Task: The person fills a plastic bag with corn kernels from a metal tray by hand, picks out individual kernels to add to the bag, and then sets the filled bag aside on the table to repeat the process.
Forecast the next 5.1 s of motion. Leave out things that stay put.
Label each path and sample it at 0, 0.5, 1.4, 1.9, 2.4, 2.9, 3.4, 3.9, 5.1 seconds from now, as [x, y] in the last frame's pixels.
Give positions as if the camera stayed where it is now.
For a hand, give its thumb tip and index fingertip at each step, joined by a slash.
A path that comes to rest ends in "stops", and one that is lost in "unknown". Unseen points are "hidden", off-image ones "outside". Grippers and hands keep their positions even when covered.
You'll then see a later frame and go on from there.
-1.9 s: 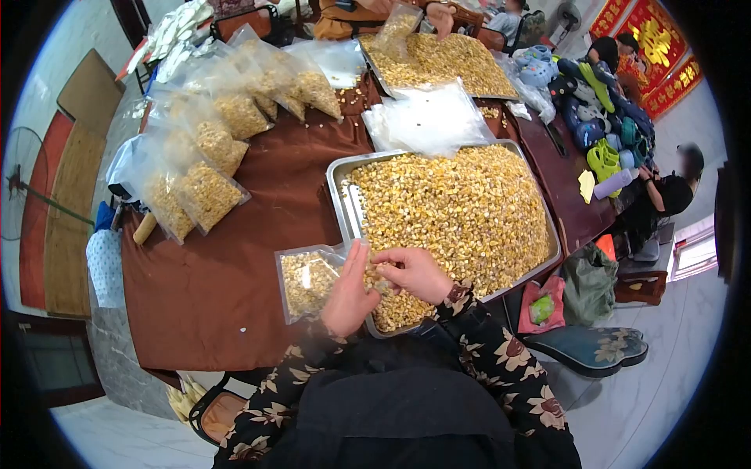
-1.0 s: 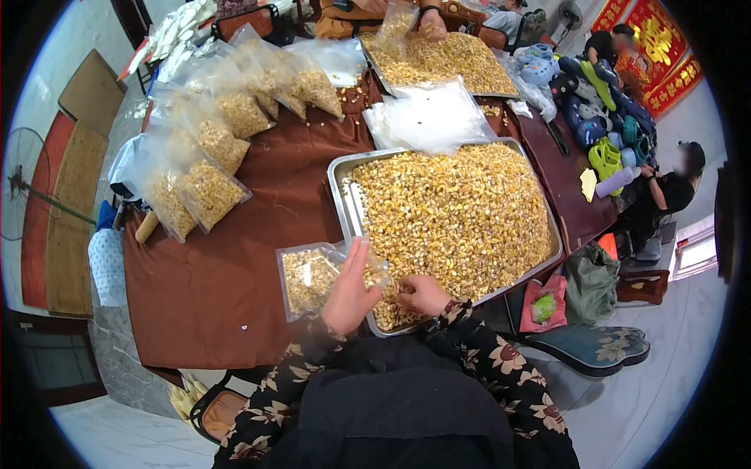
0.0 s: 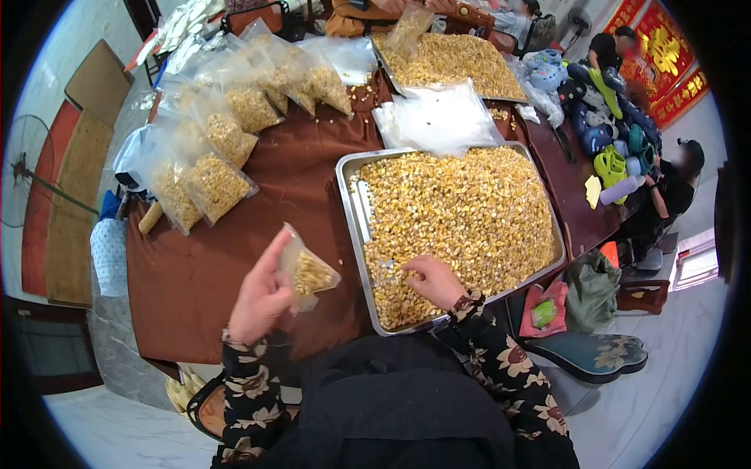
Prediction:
clear plastic bag partly filled with corn: [305, 271] [321, 273] [339, 273] stops
left hand: [298, 292]/[291, 232] [345, 291]/[344, 237] [386, 292]/[381, 239] stops
right hand: [408, 279]/[406, 270] [386, 306]/[375, 285] [394, 264]/[386, 257] [408, 306]/[407, 279] [409, 282]/[407, 275] [396, 260]/[389, 259] [393, 305]/[393, 285] [407, 272]/[406, 266] [411, 282]/[410, 273]

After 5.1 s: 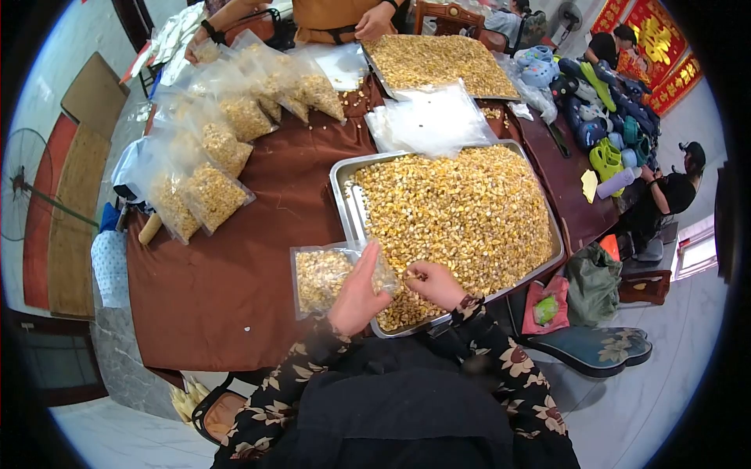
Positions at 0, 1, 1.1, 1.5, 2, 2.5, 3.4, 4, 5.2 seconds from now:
clear plastic bag partly filled with corn: [338, 279] [334, 279] [335, 279] [340, 281] [348, 282] [350, 287] [325, 288] stops
left hand: [383, 291]/[374, 244] [383, 292]/[375, 246] [382, 292]/[375, 245] [384, 294]/[374, 243] [382, 294]/[393, 265] [383, 298]/[373, 260] [377, 301]/[359, 262] [358, 303]/[339, 258] [375, 298]/[355, 255]
right hand: [408, 283]/[407, 275] [399, 326]/[386, 320] [395, 322]/[380, 312] [430, 316]/[420, 315] [399, 283]/[389, 273] [414, 283]/[410, 280] [379, 281]/[368, 277] [377, 286]/[370, 271] [401, 285]/[395, 268]

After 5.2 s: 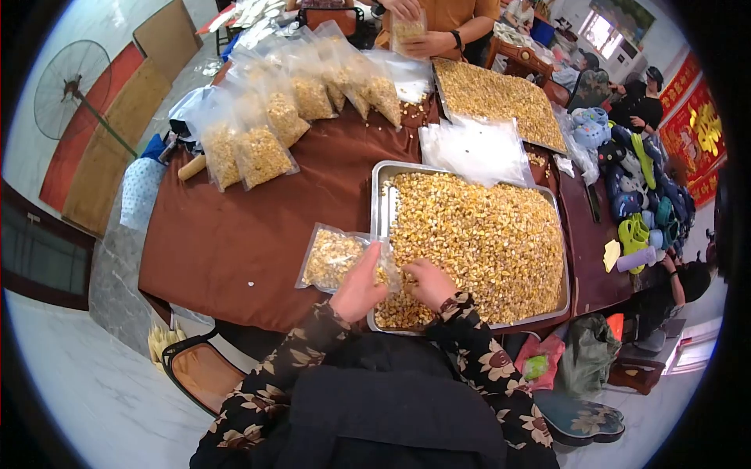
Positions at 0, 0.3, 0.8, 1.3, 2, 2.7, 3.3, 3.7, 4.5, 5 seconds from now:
clear plastic bag partly filled with corn: [343, 261] [344, 260] [343, 260] [345, 259] [350, 259] [346, 257] [337, 247] [338, 248] [343, 259] [343, 260]
left hand: [380, 287]/[374, 243] [380, 282]/[376, 239] [384, 287]/[378, 242] [379, 285]/[375, 238] [377, 282]/[375, 235] [374, 282]/[369, 235] [338, 267]/[339, 219] [344, 272]/[345, 224] [372, 289]/[373, 239] [376, 287]/[379, 239]
right hand: [407, 286]/[406, 269] [405, 309]/[403, 294] [398, 275]/[395, 268] [407, 285]/[405, 267] [400, 305]/[397, 295] [406, 264]/[401, 254] [414, 300]/[400, 295] [391, 305]/[381, 297] [408, 274]/[409, 269] [404, 255]/[398, 253]

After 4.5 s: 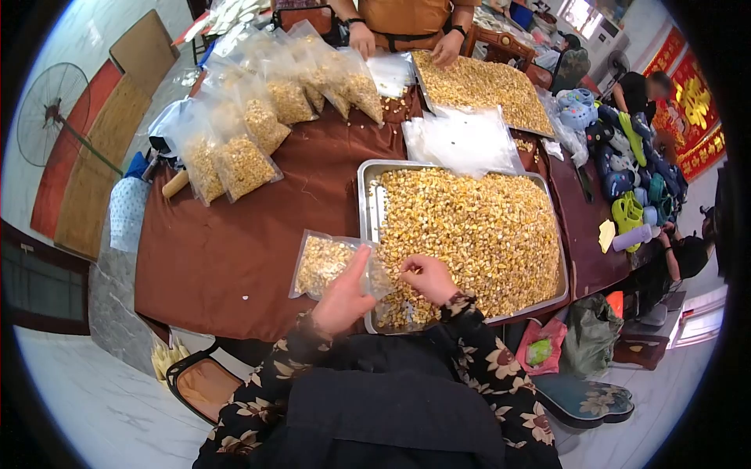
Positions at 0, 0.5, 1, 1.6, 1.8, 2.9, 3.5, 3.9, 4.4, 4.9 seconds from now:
left hand: [367, 295]/[363, 244] [371, 293]/[369, 244] [369, 295]/[381, 266] [378, 294]/[370, 249] stops
right hand: [403, 275]/[403, 271] [397, 258]/[390, 256] [394, 298]/[391, 279] [385, 273]/[384, 263] [390, 264]/[388, 259] [407, 284]/[408, 276] [410, 290]/[407, 274] [406, 316]/[397, 304] [400, 275]/[400, 270] [396, 277]/[391, 263]

